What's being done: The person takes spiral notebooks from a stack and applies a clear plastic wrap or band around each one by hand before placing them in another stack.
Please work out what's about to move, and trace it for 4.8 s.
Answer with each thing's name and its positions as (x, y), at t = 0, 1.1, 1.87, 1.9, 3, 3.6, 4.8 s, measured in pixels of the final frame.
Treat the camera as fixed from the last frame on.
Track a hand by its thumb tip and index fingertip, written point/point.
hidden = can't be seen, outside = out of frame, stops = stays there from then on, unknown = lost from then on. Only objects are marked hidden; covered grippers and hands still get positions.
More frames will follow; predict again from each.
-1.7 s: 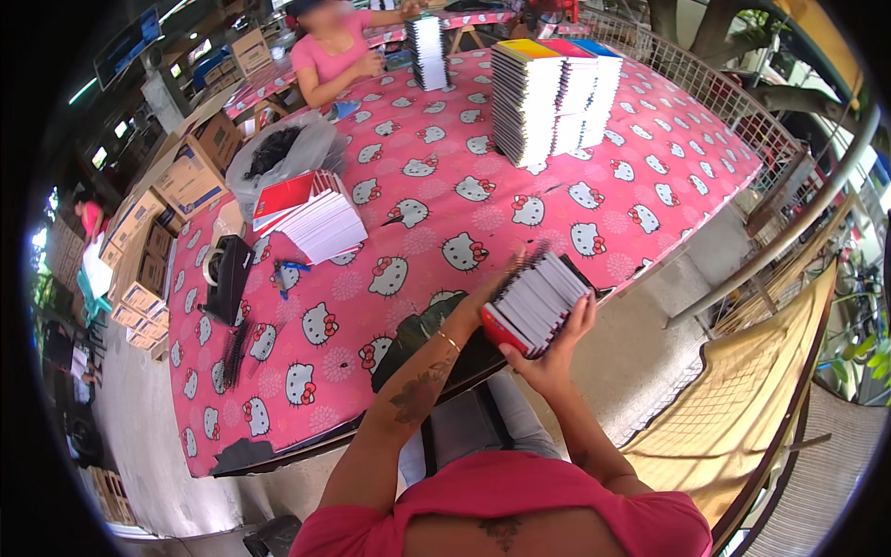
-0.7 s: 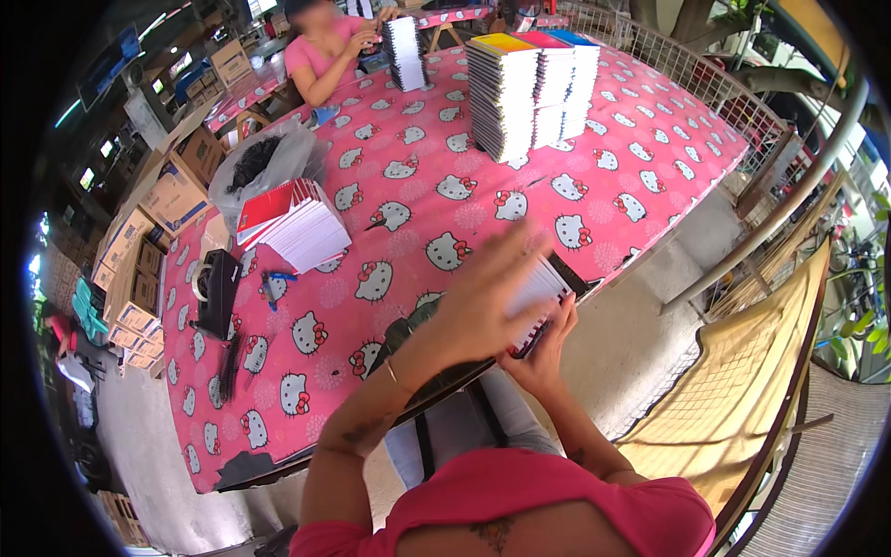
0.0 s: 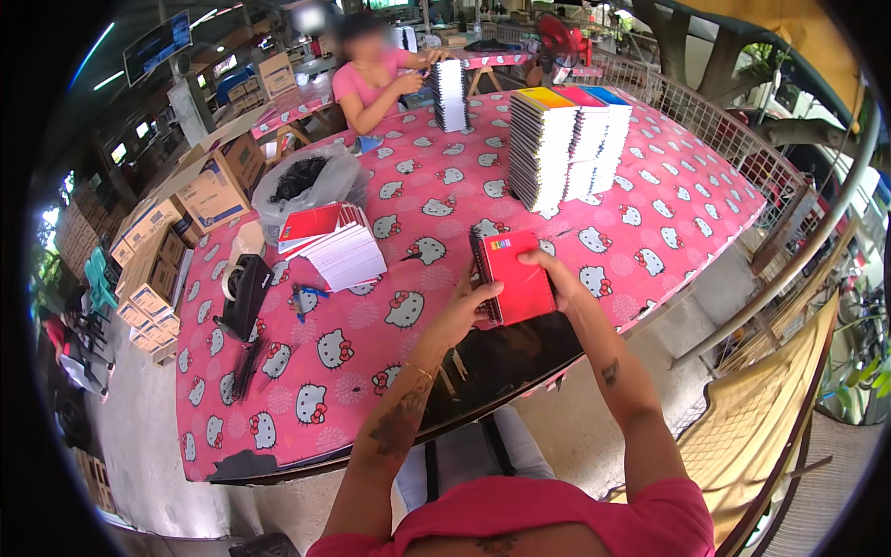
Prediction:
small stack of unbound red notebooks: (312, 227) (312, 227) (302, 236) (305, 235) (306, 240) (305, 238) (278, 231)
left hand: (486, 276)/(490, 264) (433, 252)/(407, 248) (280, 238)/(285, 242) (282, 238)/(285, 241) (285, 239)/(286, 240) (287, 238)/(285, 240) (260, 233)/(250, 222)
right hand: (518, 257)/(504, 252) (534, 212)/(529, 209) (325, 267)/(337, 217) (326, 262)/(341, 213) (346, 264)/(355, 233) (363, 250)/(368, 237) (362, 236)/(363, 235)

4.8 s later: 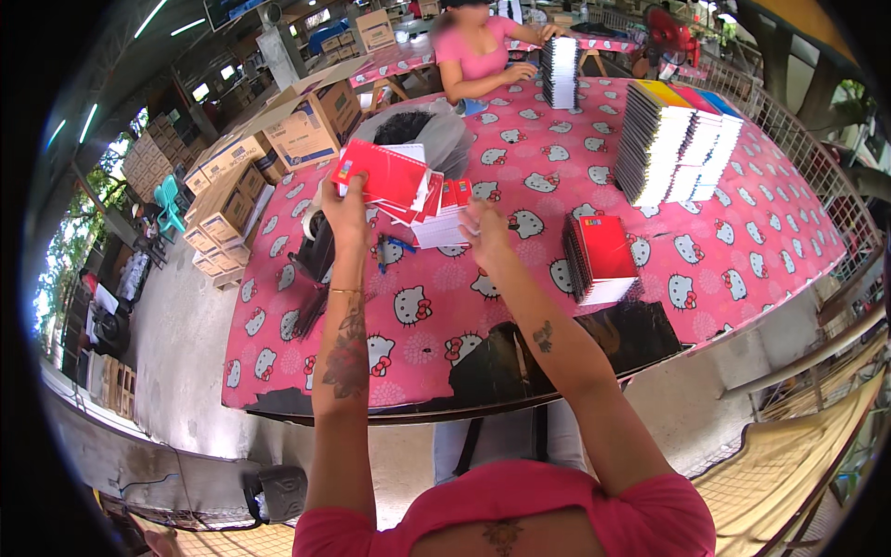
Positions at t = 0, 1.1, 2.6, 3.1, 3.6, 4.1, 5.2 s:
small stack of unbound red notebooks: (381, 178) (455, 289) (450, 273) stops
red notebook: hidden hidden hidden (455, 260) (454, 262) (491, 330) (474, 334)
left hand: (363, 177)/(352, 165) (455, 311)/(417, 277) (428, 276)/(416, 256) (452, 283)/(450, 266) (451, 277)/(452, 265) (395, 298)/(393, 293) (432, 331)/(431, 323)
right hand: (468, 198)/(468, 198) (477, 304)/(485, 246) (465, 271)/(467, 259) (486, 232)/(493, 227) (493, 248)/(489, 235) (507, 327)/(511, 315) (488, 334)/(479, 322)

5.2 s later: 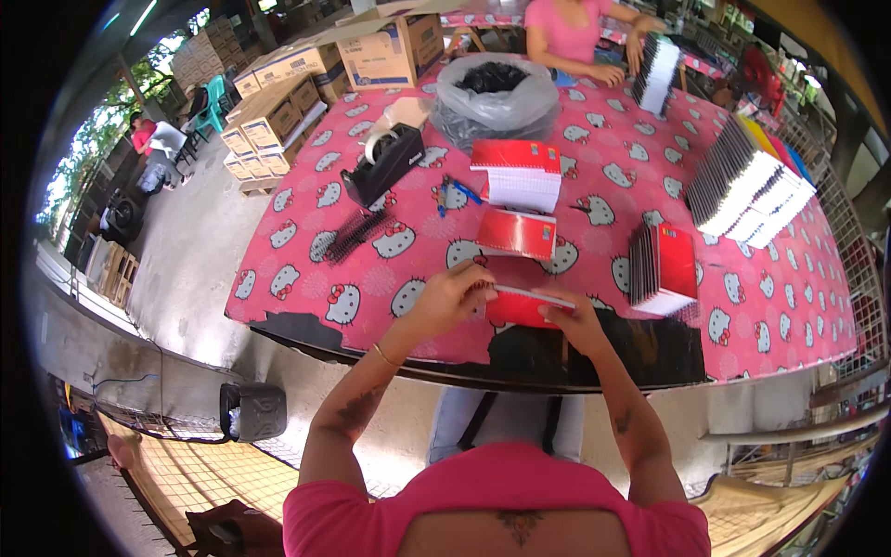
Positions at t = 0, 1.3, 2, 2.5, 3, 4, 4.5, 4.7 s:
red notebook: (528, 306) (533, 308) (535, 302) (520, 306) (510, 307) (513, 292) (511, 298) (511, 299)
left hand: (488, 291)/(488, 283) (526, 312)/(503, 258) (543, 330)/(515, 271) (512, 318)/(506, 274) (539, 342)/(516, 283) (544, 324)/(525, 271) (517, 320)/(503, 291) (515, 316)/(508, 281)
right hand: (540, 310)/(533, 295) (542, 307)/(537, 284) (541, 310)/(539, 285) (524, 313)/(521, 294) (518, 318)/(512, 297) (519, 306)/(513, 282) stops

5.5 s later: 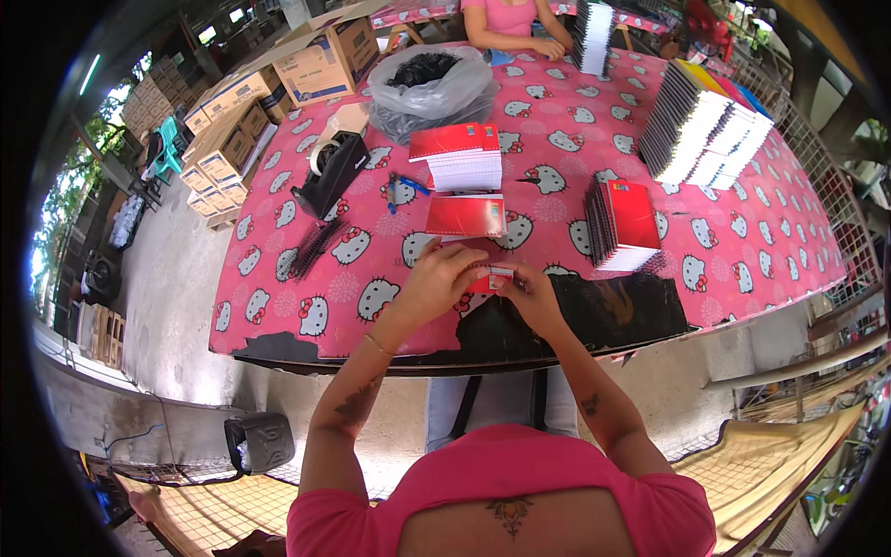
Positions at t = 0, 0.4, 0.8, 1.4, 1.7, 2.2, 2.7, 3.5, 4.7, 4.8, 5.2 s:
red notebook: (479, 280) (478, 280) (482, 272) (463, 275) (476, 278) (483, 281) (602, 187) (633, 214) stops
red notebook: (465, 214) (465, 214) (465, 214) (465, 214) (465, 214) (465, 214) (465, 214) (467, 213) (502, 279) stops
bundle of black spiral coils: (315, 248) (315, 248) (315, 248) (315, 248) (315, 248) (315, 248) (315, 248) (315, 248) (328, 239) (353, 240) (369, 230)
left hand: (483, 275)/(481, 259) (484, 273)/(472, 262) (497, 285)/(480, 244) (510, 301)/(489, 252) (486, 275)/(485, 259) (487, 280)/(485, 265) (581, 185)/(587, 171) (505, 232)/(515, 213) (320, 239)/(307, 240) (344, 235)/(334, 234) (365, 224)/(353, 228)
right hand: (497, 283)/(493, 270) (496, 279)/(493, 266) (496, 277)/(492, 262) (489, 286)/(487, 275) (488, 286)/(485, 274) (504, 273)/(505, 268) (640, 249)/(665, 211) (677, 267)/(699, 236) (511, 282)/(516, 269) (509, 283)/(512, 270) (507, 283)/(502, 268)

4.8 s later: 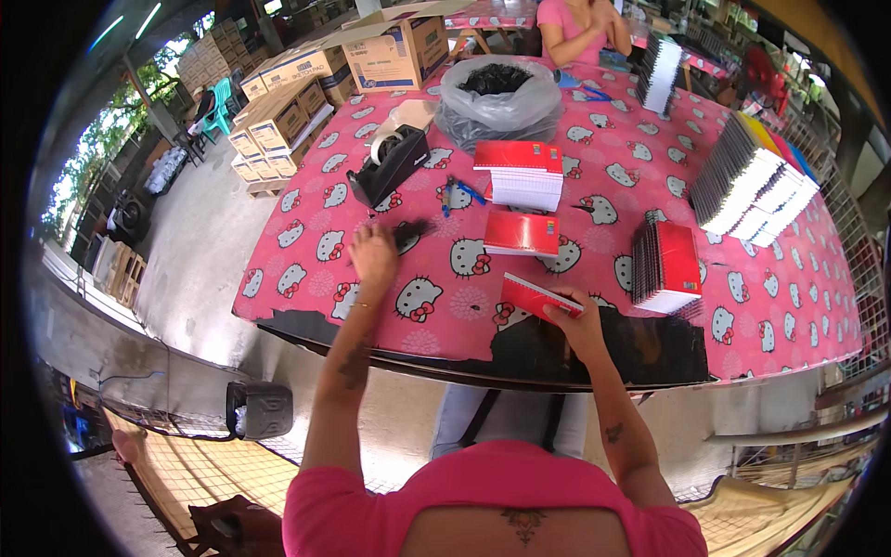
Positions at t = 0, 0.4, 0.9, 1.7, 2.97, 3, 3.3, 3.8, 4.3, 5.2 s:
red notebook: (540, 299) (542, 294) (537, 293) (536, 296) (540, 314) (541, 313) (545, 310) (542, 302) (529, 296) (518, 300)
bundle of black spiral coils: (404, 234) (423, 227) (421, 239) (410, 242) stops
left hand: (394, 227)/(384, 224) (418, 221)/(406, 222) (417, 227)/(412, 221) (495, 277)/(494, 265) (507, 298)/(508, 281) (509, 298)/(509, 277) (537, 324)/(513, 266) (547, 335)/(522, 270) (545, 337)/(528, 278) (560, 341)/(547, 286)
right hand: (551, 305)/(556, 293) (549, 304)/(547, 289) (545, 300)/(540, 284) (545, 302)/(540, 287) (550, 319)/(545, 300) (550, 319)/(546, 300) (548, 311)/(547, 293) (542, 310)/(539, 289) (535, 303)/(531, 282) (531, 308)/(527, 289)

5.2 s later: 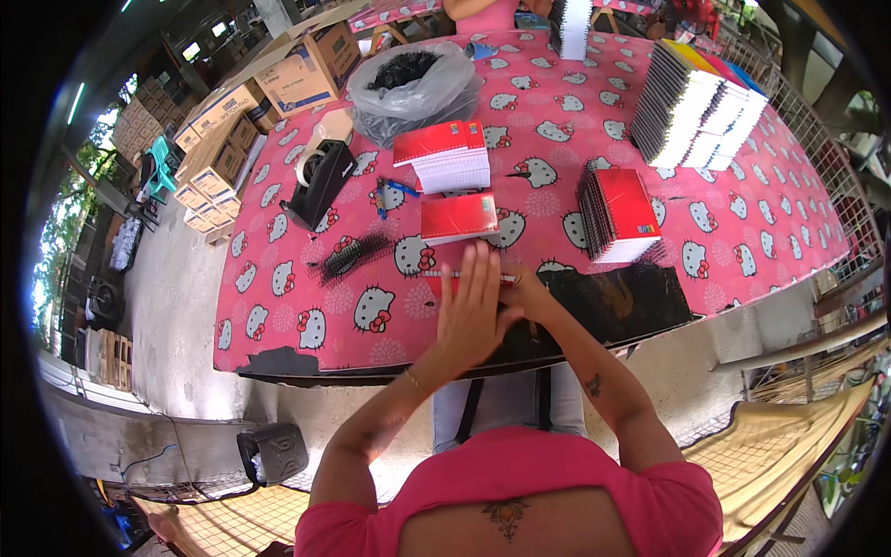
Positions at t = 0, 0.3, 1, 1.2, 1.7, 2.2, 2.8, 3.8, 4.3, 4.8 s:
red notebook: (469, 285) (481, 284) (498, 286) (515, 263) (638, 180) (626, 198) (632, 203) stops
red notebook: (459, 217) (459, 217) (459, 217) (459, 217) (459, 217) (460, 214) (508, 286) (497, 274) stops
left hand: (522, 317)/(493, 264) (507, 291)/(495, 258) (498, 286)/(497, 272) (506, 269)/(508, 248) (621, 182)/(620, 161) (457, 240)/(460, 223) (455, 267)/(455, 246) (377, 248)/(367, 246) (404, 257)/(393, 254) (443, 275)/(441, 261)
right hand: (487, 289)/(479, 271) (487, 292)/(483, 272) (516, 276)/(518, 268) (534, 259)/(537, 241) (655, 169)/(655, 159) (617, 238)/(623, 208) (521, 289)/(529, 263) (507, 279)/(504, 266) stops

